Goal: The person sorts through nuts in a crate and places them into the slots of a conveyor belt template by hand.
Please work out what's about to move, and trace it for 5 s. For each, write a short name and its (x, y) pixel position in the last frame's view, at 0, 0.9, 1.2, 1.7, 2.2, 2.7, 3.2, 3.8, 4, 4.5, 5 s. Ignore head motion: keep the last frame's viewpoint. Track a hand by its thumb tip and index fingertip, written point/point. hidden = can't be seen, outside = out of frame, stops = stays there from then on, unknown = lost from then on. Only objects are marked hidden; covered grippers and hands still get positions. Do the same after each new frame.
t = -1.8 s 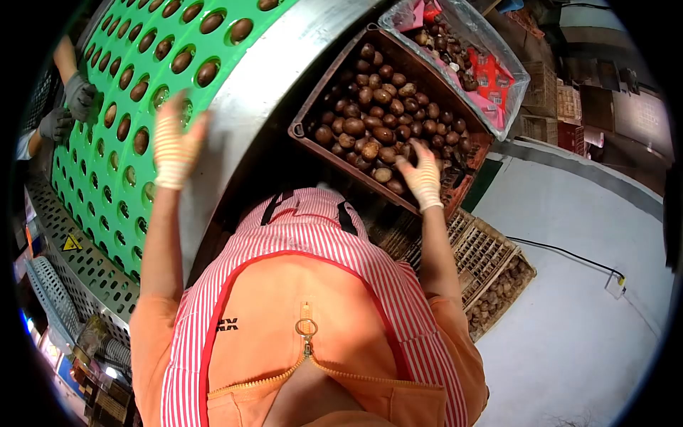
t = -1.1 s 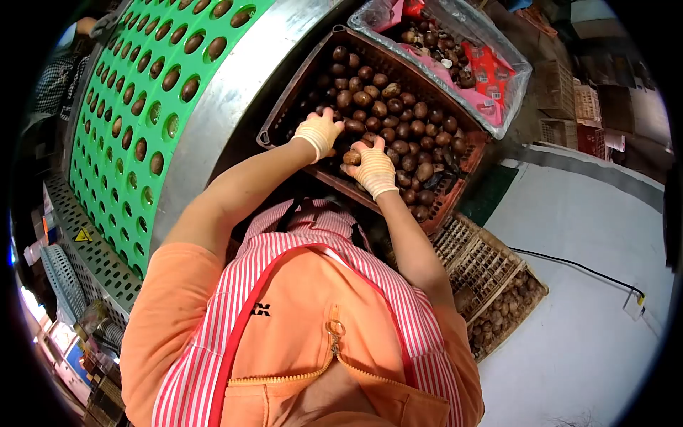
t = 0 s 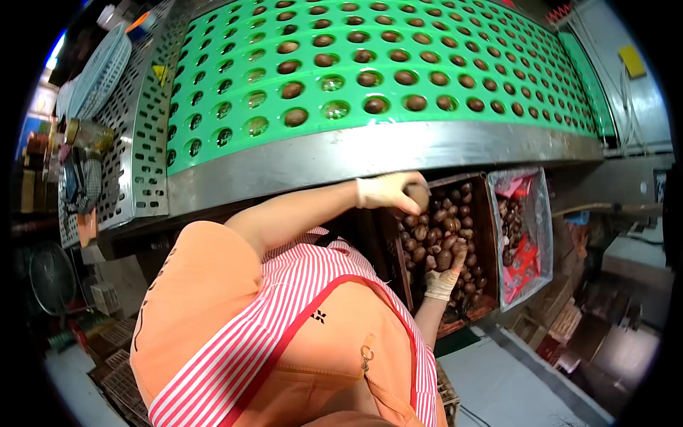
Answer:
handful of brown nuts: (416, 196) (258, 90) hidden hidden hidden hidden hidden hidden hidden hidden hidden
handful of brown nuts: (445, 256) (338, 105) (302, 58) hidden hidden hidden hidden hidden hidden hidden hidden
handful of brown nuts: hidden hidden hidden hidden hidden hidden hidden hidden hidden (427, 254) (439, 264)
left hand: (419, 214)/(426, 194) (258, 93)/(259, 84) (265, 77)/(267, 64) (251, 89)/(247, 90) (312, 269)/(337, 272) (423, 375)/(428, 370) (429, 228)/(437, 217) (415, 260)/(429, 245) (415, 258)/(428, 245) (406, 260)/(415, 247) (403, 257)/(409, 249)
right hand: (465, 247)/(454, 236) (336, 112)/(334, 106) (297, 60)/(301, 51) (281, 58)/(280, 46) (354, 167)/(358, 155) (409, 245)/(413, 234) (450, 305)/(459, 300) (432, 264)/(447, 250) (427, 260)/(441, 250) (421, 269)/(424, 247) (431, 262)/(436, 257)

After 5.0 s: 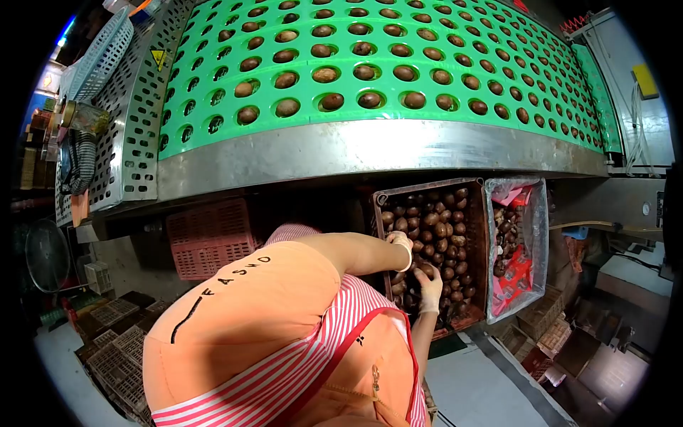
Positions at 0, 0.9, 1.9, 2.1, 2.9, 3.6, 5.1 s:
handful of brown nuts: (396, 239) (182, 103) (190, 70) (192, 65) hidden hidden hidden
handful of brown nuts: (425, 271) (250, 86) (211, 55) (230, 39) hidden hidden hidden
left hand: (389, 260)/(396, 252) (186, 125)/(190, 112) (202, 64)/(206, 48) (190, 73)/(189, 62) (233, 78)/(224, 63) (402, 234)/(419, 216) (395, 248)/(401, 237)
right hand: (416, 269)/(422, 264) (239, 102)/(250, 77) (212, 62)/(212, 49) (237, 45)/(239, 34) (337, 190)/(351, 179) (415, 290)/(426, 282) (408, 293)/(420, 291)

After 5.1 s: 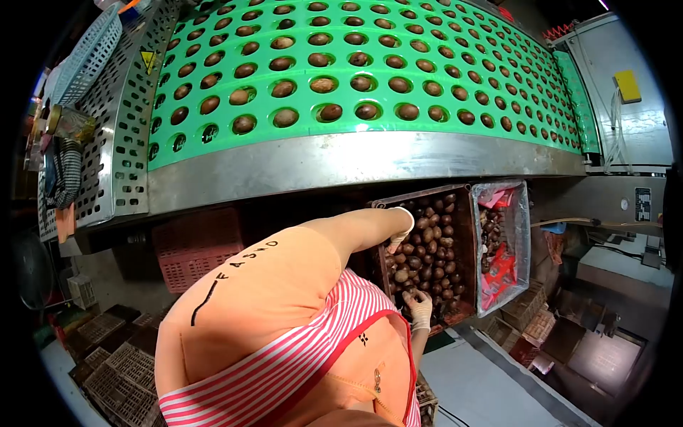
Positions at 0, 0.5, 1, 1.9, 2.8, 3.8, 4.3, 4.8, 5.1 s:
handful of brown nuts: hidden (375, 178) (191, 123) (214, 130) hidden hidden hidden hidden hidden
handful of brown nuts: (414, 295) (425, 271) (414, 232) (409, 231) (405, 229) (419, 325) (425, 322) (399, 76) (359, 56)
handful of brown nuts: hidden hidden hidden hidden hidden hidden (433, 258) (324, 92) (321, 62)
left hand: (390, 253)/(393, 242) (375, 198)/(385, 183) (201, 127)/(197, 116) (214, 135)/(212, 128) (310, 123)/(317, 116) (414, 255)/(426, 256) (422, 267)/(437, 258) (325, 111)/(331, 92) (323, 71)/(325, 57)
right hand: (403, 293)/(413, 291) (436, 272)/(421, 258) (402, 222)/(417, 223) (402, 220)/(417, 229) (395, 216)/(410, 223) (423, 331)/(425, 318) (441, 330)/(434, 310) (385, 84)/(401, 67) (363, 60)/(367, 45)

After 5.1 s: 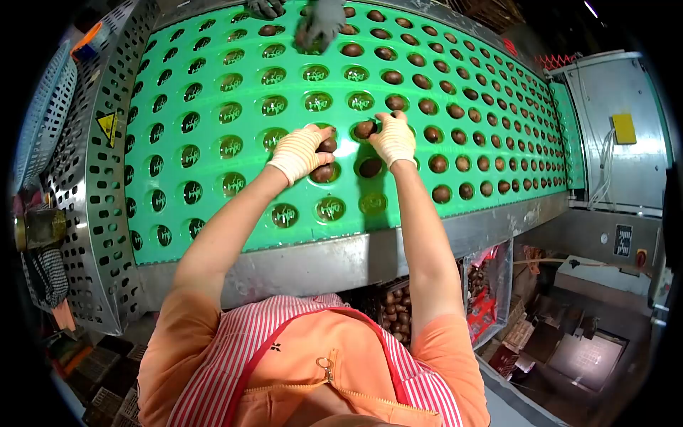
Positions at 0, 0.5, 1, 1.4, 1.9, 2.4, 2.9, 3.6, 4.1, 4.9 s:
handful of brown nuts: (368, 129) (399, 139) hidden hidden hidden hidden hidden hidden hidden hidden
handful of brown nuts: (326, 144) (322, 99) hidden hidden hidden hidden hidden hidden hidden hidden
handful of brown nuts: hidden hidden hidden hidden hidden hidden hidden (422, 320) (338, 285) (229, 129)
handful of brown nuts: hidden hidden hidden hidden hidden (395, 337) (398, 339) (417, 346) (391, 300) (306, 135)
left hand: (329, 159)/(330, 135) (319, 111)/(326, 101) (331, 179)/(326, 162) (375, 220)/(386, 201) (385, 314)/(403, 308) (385, 312)/(399, 303) (382, 328)/(379, 309) (419, 334)/(417, 317) (349, 299)/(350, 281) (233, 129)/(229, 113)
right hand: (373, 137)/(378, 115) (388, 140)/(393, 132) (376, 251)/(380, 238) (406, 335)/(417, 328) (393, 330)/(403, 322) (390, 346)/(397, 331) (393, 347)/(397, 330) (416, 348)/(423, 336) (384, 304)/(397, 281) (303, 153)/(294, 131)

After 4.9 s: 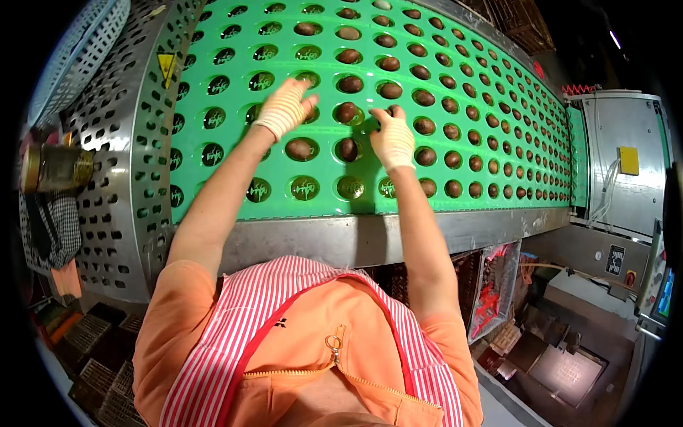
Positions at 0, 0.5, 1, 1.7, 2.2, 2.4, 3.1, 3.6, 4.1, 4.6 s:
left hand: (312, 97)/(308, 81) (315, 91)/(330, 71) (361, 166)/(363, 143) (311, 92)/(298, 73) (312, 72)/(305, 57) (369, 104)/(377, 86) (414, 323)/(427, 306) (410, 325)/(416, 308) (408, 326)/(413, 304) (408, 329)/(408, 313)
right hand: (379, 133)/(373, 111) (374, 194)/(370, 170) (397, 252)/(405, 242) (417, 337)/(421, 334) (419, 331)/(418, 328) (442, 330)/(452, 327) (428, 313)/(435, 306) (450, 318)/(459, 316) (441, 313)/(448, 316) (437, 314)/(444, 310)

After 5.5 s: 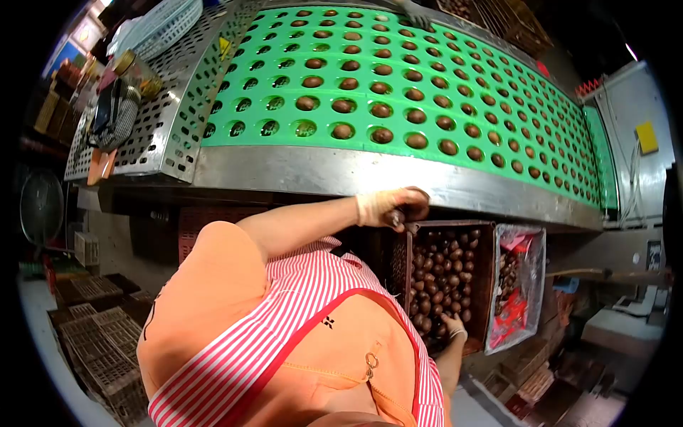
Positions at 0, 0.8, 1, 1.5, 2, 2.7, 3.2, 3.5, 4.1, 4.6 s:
handful of brown nuts: (409, 207) (243, 92) (253, 86) (257, 67) (249, 86) (249, 86) hidden hidden hidden hidden
handful of brown nuts: (446, 319) (440, 307) (439, 304) (434, 293) (315, 86) (280, 65) hidden hidden hidden hidden
left hand: (423, 200)/(428, 206) (249, 95)/(245, 88) (254, 85)/(248, 81) (262, 60)/(256, 56) (242, 98)/(240, 91) (231, 128)/(227, 116) (290, 108)/(287, 87) (296, 107)/(290, 85) (432, 294)/(447, 288) (426, 297)/(439, 292)
right hand: (441, 315)/(450, 312) (423, 306)/(438, 307) (417, 303)/(432, 302) (425, 287)/(438, 286) (311, 98)/(311, 78) (278, 66)/(272, 55) (317, 129)/(319, 114) (387, 235)/(395, 225) (423, 330)/(428, 331) (435, 306)/(450, 297)

